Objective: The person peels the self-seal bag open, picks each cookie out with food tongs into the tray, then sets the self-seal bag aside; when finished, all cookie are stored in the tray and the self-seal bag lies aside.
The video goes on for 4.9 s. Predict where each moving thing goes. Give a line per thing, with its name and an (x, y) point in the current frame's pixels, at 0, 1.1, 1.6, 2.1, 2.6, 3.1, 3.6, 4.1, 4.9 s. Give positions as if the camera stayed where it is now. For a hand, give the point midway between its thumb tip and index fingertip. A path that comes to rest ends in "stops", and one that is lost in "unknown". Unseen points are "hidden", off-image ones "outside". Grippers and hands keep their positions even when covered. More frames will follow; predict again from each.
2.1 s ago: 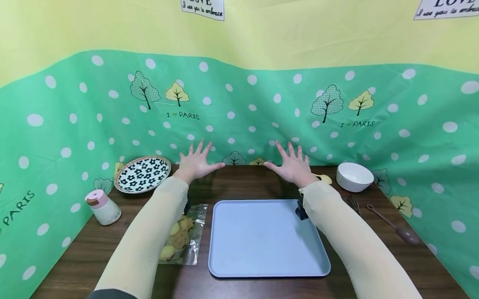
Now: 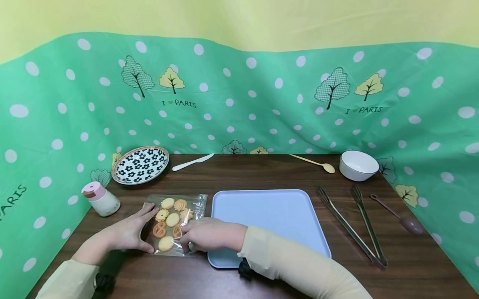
right hand: (196, 251) (207, 236) (200, 224) (203, 225) (212, 222) (205, 207) (206, 205) (215, 204) (213, 231)

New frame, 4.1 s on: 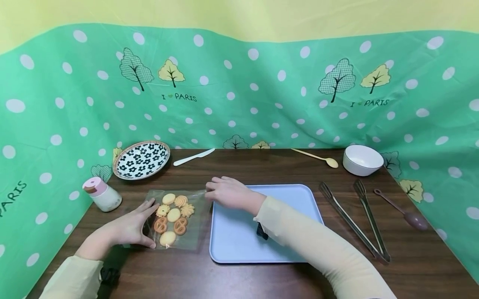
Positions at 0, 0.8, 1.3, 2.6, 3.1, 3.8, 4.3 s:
left hand: (164, 225) (162, 221) (161, 214) (159, 214) (154, 211) stops
right hand: (217, 200) (215, 227) (215, 227) (216, 227) (215, 227) (254, 224) (358, 206)

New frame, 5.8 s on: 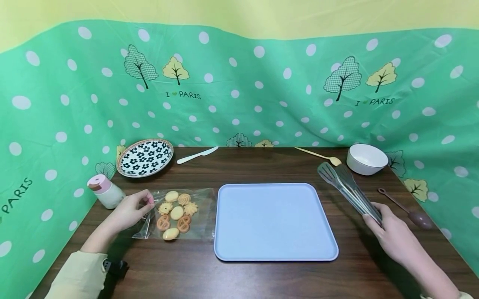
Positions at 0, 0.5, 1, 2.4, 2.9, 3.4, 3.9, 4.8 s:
metal food tongs: (356, 199) (321, 196) (274, 204) (219, 204) (216, 205) (217, 204) (218, 204) (228, 202)
flower-shaped cookie: (191, 208) (191, 208) (191, 208) (191, 208) (190, 206) (192, 205) (193, 204) (201, 203)
right hand: (377, 210) (342, 204) (294, 208) (235, 205) (232, 207) (235, 206) (235, 206) (246, 205)

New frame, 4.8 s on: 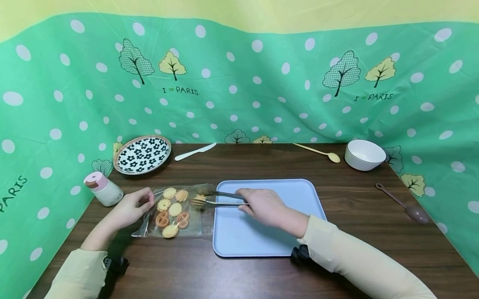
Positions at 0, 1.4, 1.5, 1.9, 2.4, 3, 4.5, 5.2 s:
metal food tongs: (227, 199) (269, 195) (266, 194) (252, 201) (233, 204) (206, 202) (210, 201) (216, 212)
flower-shaped cookie: (199, 200) (241, 193) stops
right hand: (244, 202) (285, 201) (283, 201) (269, 205) (245, 206) (223, 204) (227, 202) (234, 212)

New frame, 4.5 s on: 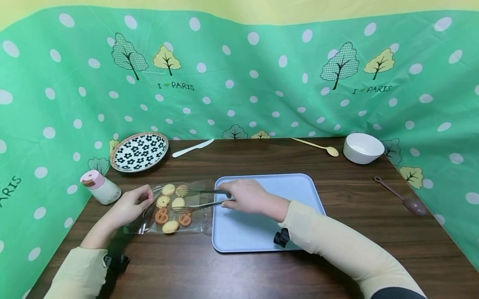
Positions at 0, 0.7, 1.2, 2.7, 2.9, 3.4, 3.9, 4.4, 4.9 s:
metal food tongs: (208, 198) (214, 209) (223, 203) (292, 191) (291, 192) (279, 189) (245, 200) (230, 200) (208, 201)
pretzel-shaped cookie: (185, 218) (184, 218) (193, 212) (259, 189) stops
right hand: (226, 199) (232, 209) (242, 203) (311, 196) (310, 196) (297, 194) (265, 202) (245, 201) (227, 202)

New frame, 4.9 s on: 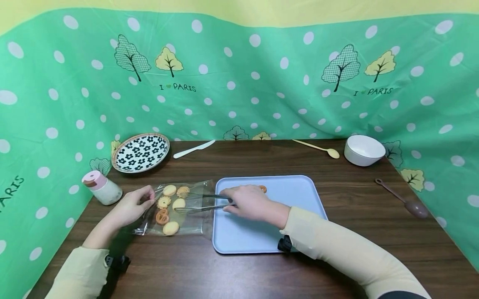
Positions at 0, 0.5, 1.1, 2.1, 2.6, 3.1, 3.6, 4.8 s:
metal food tongs: (209, 202) (207, 205) (209, 206) (242, 198) (275, 192) (305, 193) (312, 195) (238, 201)
pale oval cookie: (179, 205) (179, 209) (180, 211) (213, 197) (243, 188) (275, 184) (281, 191) hidden
right hand: (228, 203) (222, 205) (224, 208) (260, 201) (294, 198) (326, 200) (333, 204) (256, 204)

